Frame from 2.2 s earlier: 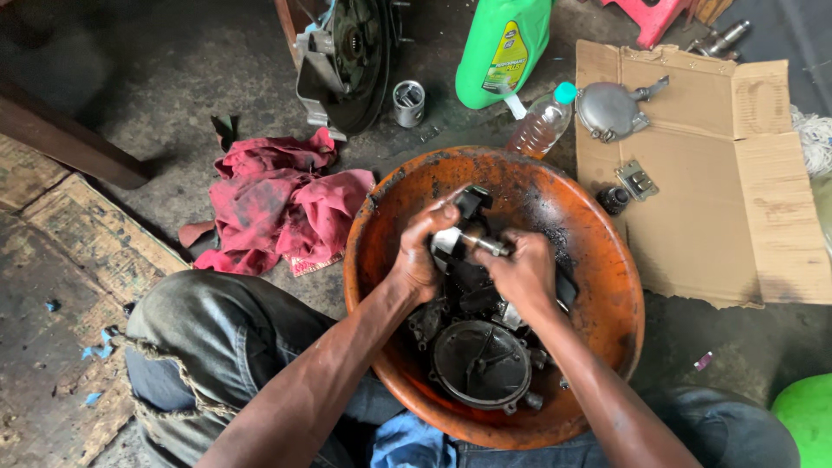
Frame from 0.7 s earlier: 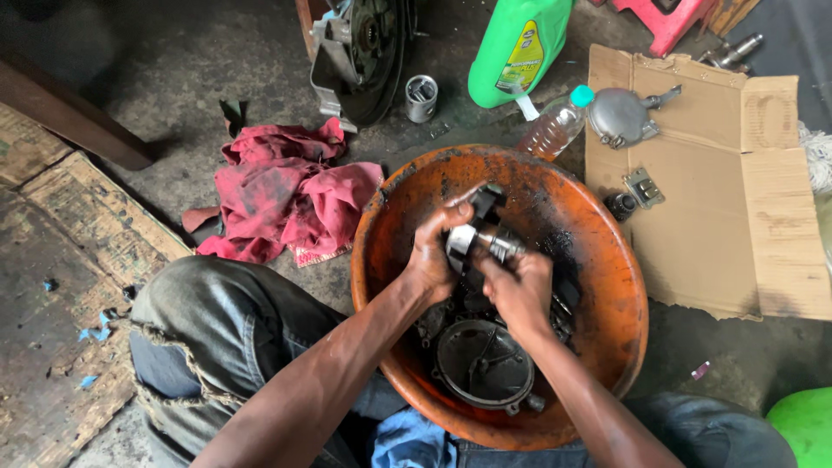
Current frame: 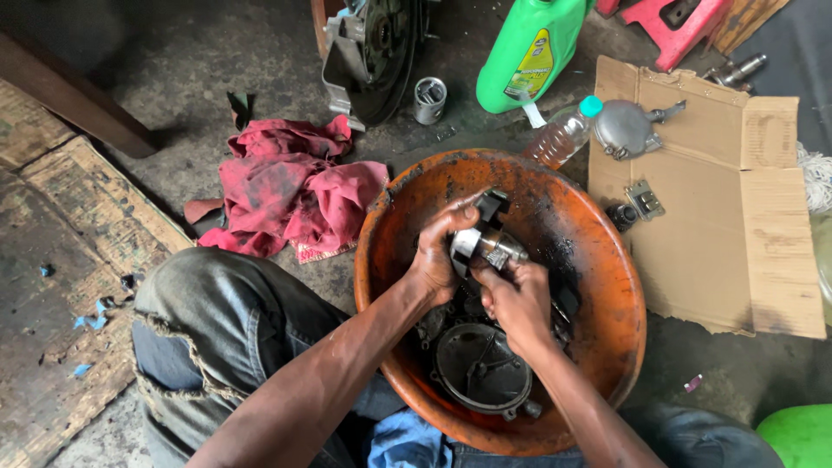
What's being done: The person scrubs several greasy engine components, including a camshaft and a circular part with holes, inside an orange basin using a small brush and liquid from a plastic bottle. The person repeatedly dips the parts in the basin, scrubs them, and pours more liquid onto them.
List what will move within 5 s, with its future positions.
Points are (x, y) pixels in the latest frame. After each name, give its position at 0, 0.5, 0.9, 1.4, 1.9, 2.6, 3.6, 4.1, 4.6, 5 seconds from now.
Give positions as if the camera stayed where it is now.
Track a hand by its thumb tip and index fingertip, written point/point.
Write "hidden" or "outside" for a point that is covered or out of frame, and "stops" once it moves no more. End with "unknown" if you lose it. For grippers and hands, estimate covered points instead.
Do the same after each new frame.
round metal clutch part with shaft: (480, 237) (471, 230) (482, 241) (486, 231) (483, 229) (501, 233) (497, 237) (489, 232) (482, 229) (476, 213)
small grey scrubbing brush: (495, 257) (514, 237) (560, 222) (531, 249) (483, 261) (505, 268) (505, 262) (515, 245) (525, 231) (509, 244)
left hand: (466, 216)/(487, 196) (448, 200)/(484, 205) (456, 201)/(501, 205) (461, 199)/(491, 199) (458, 218)/(494, 207) (485, 231)/(514, 200) (481, 238)/(509, 201) (469, 223)/(502, 207) (441, 200)/(500, 196) (446, 178)/(488, 185)
right hand: (490, 267)/(502, 259) (505, 263)/(507, 255) (555, 236)/(559, 225) (535, 253)/(538, 244) (486, 267)/(491, 266) (491, 266)/(494, 272) (489, 266)/(506, 273) (488, 264)/(488, 258) (538, 237)/(542, 235) (522, 256)/(524, 250)

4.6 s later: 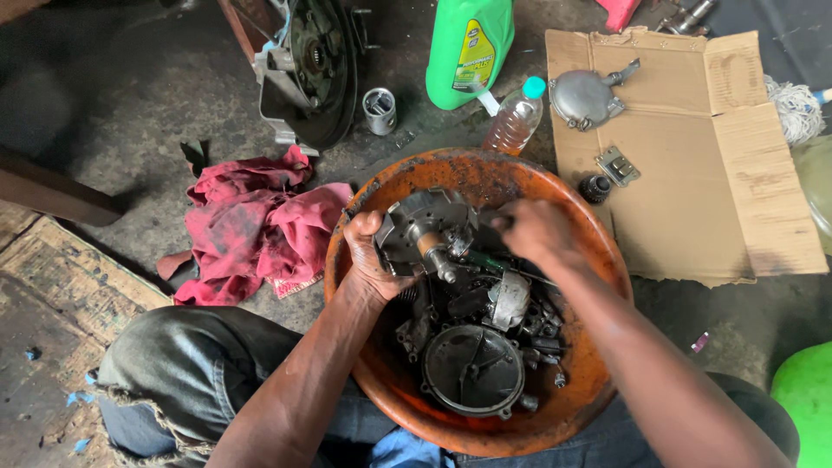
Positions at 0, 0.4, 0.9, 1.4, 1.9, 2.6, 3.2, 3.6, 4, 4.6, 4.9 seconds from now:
round metal clutch part with shaft: (425, 234) (418, 218) (427, 231) (435, 235) (440, 236) (437, 241) (432, 242) (427, 238) (422, 240) (431, 244) (434, 247)
small grey scrubbing brush: (487, 221) (474, 237) (462, 222) (469, 228) (462, 236) (455, 262) (500, 226) (491, 237) (451, 259) (450, 248) (454, 250)
left hand: (376, 214)/(438, 197) (377, 190)/(427, 187) (403, 205)/(441, 207) (412, 212)/(447, 216) (421, 215)/(448, 220) (418, 214)/(449, 214) (392, 214)/(447, 211) (385, 197)/(440, 215) (393, 210)/(439, 211) (410, 220)/(437, 199) (413, 222)/(441, 203)
right hand: (501, 225)/(505, 222) (489, 247)/(491, 240) (448, 253)/(448, 250) (453, 255)/(453, 240) (454, 263)/(454, 253) (447, 269)/(448, 246) (513, 240)/(511, 218) (490, 245)/(489, 228) (437, 274)/(442, 266) (446, 272)/(447, 255) (455, 277)/(458, 260)

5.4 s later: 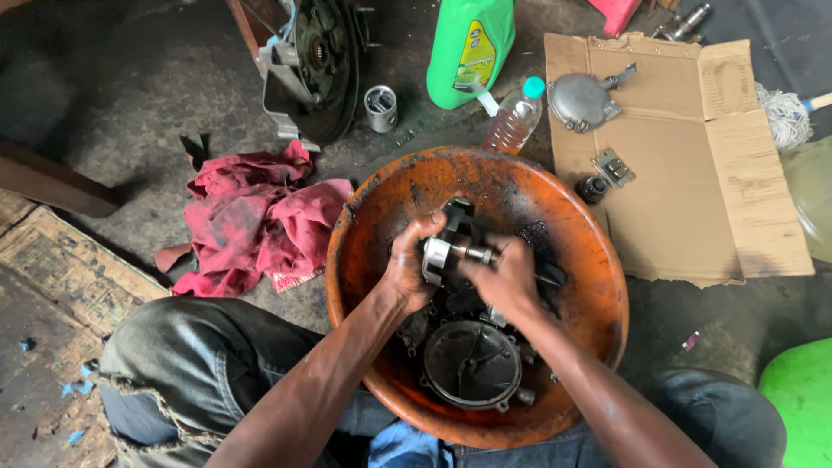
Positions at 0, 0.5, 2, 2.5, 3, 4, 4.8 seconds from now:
round metal clutch part with shaft: (451, 244) (437, 240) (449, 238) (453, 242) (455, 243) (437, 230) (438, 236)
small grey scrubbing brush: (473, 251) (519, 214) (471, 259) (472, 262) (483, 252) (518, 227) (502, 226)
left hand: (433, 223)/(456, 203) (398, 206)/(469, 196) (437, 212)/(465, 226) (443, 213)/(466, 230) (444, 215)/(470, 229) (385, 193)/(453, 205) (399, 193)/(460, 213)
right hand: (461, 272)/(464, 259) (513, 234)/(526, 233) (466, 271)/(468, 253) (467, 274)/(469, 250) (473, 277)/(475, 256) (509, 250)/(513, 239) (497, 242)/(514, 221)

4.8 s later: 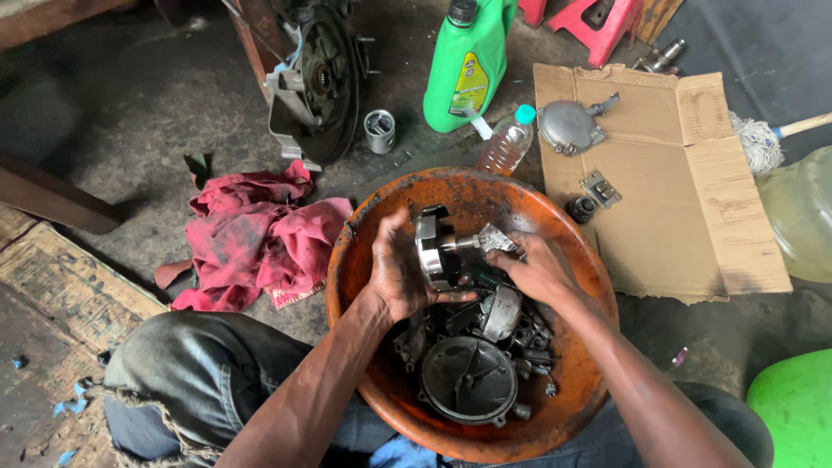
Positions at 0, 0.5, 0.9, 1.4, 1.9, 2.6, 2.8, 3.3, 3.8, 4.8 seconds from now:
round metal clutch part with shaft: (438, 247) (435, 259) (439, 261) (441, 259) (444, 260) (431, 245) (434, 244) (439, 251) (434, 264) (433, 250)
small grey scrubbing brush: (497, 241) (472, 269) (468, 275) (467, 275) (466, 282) (505, 239) (494, 254) (467, 270) (450, 297) (465, 272)
left hand: (402, 206)/(459, 226) (418, 219)/(456, 232) (425, 221)/(459, 234) (432, 222)/(463, 238) (437, 223)/(467, 237) (409, 205)/(458, 220) (405, 205)/(454, 216) (420, 209)/(461, 221) (419, 215)/(462, 243) (407, 207)/(452, 223)
right hand: (493, 255)/(508, 235) (465, 284)/(473, 269) (461, 287)/(463, 273) (461, 286)/(460, 267) (464, 292)/(466, 270) (500, 256)/(502, 238) (488, 270)/(487, 250) (472, 278)/(482, 264) (463, 308)/(463, 286) (467, 284)/(474, 272)

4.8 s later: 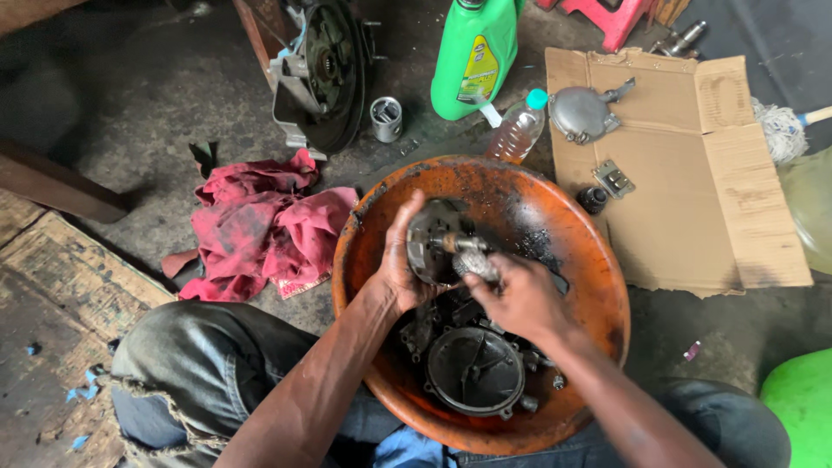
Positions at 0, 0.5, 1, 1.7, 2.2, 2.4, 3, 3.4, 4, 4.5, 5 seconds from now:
round metal clutch part with shaft: (441, 242) (447, 256) (456, 260) (463, 259) (450, 252) (437, 246) (436, 248) (450, 261) (451, 266) stops
small grey scrubbing brush: (473, 264) (472, 273) (481, 275) (486, 253) (486, 247) (513, 242) (512, 232) (475, 242) (472, 246) (479, 248) (483, 252)
left hand: (414, 197)/(460, 214) (436, 211)/(466, 227) (450, 218)/(474, 239) (459, 219)/(478, 245) (436, 211)/(470, 228) (408, 199)/(464, 211) (408, 202)/(458, 215) (428, 215)/(475, 237) (434, 218)/(474, 240) (439, 212)/(475, 243) (447, 215)/(472, 246)
right hand: (476, 276)/(483, 265) (468, 279)/(477, 266) (475, 289)/(481, 268) (471, 285)/(474, 262) (475, 275)/(483, 253) (501, 261)/(510, 243) (503, 253)/(512, 241) (479, 261)/(487, 250) (484, 278)/(489, 263) stops

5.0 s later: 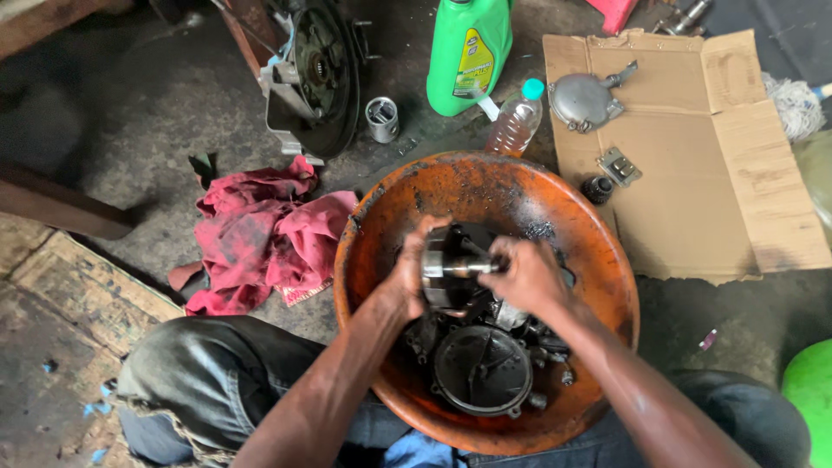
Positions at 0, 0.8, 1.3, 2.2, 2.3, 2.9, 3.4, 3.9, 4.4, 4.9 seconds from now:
round metal clutch part with shaft: (452, 268) (434, 253) (442, 244) (444, 250) (441, 247) (449, 255) (425, 242) (444, 256) (440, 264) (431, 250)
small grey scrubbing brush: (478, 251) (494, 232) (491, 243) (468, 272) (473, 261) (473, 248) (486, 238) (476, 251) (472, 275) (484, 237)
left hand: (438, 216)/(467, 246) (408, 194)/(479, 228) (403, 200)/(464, 219) (411, 206)/(460, 230) (408, 206)/(461, 237) (416, 211)/(465, 233) (377, 199)/(449, 216) (414, 217)/(458, 230) (417, 213)/(469, 231) (399, 201)/(475, 219)
right hand: (480, 279)/(486, 266) (505, 243)/(505, 236) (506, 249)/(500, 230) (465, 275)/(468, 264) (470, 272)/(476, 262) (468, 284)/(470, 268) (491, 251)/(497, 256) (475, 270)/(481, 260) (471, 279)/(488, 274) (489, 247)/(499, 247)

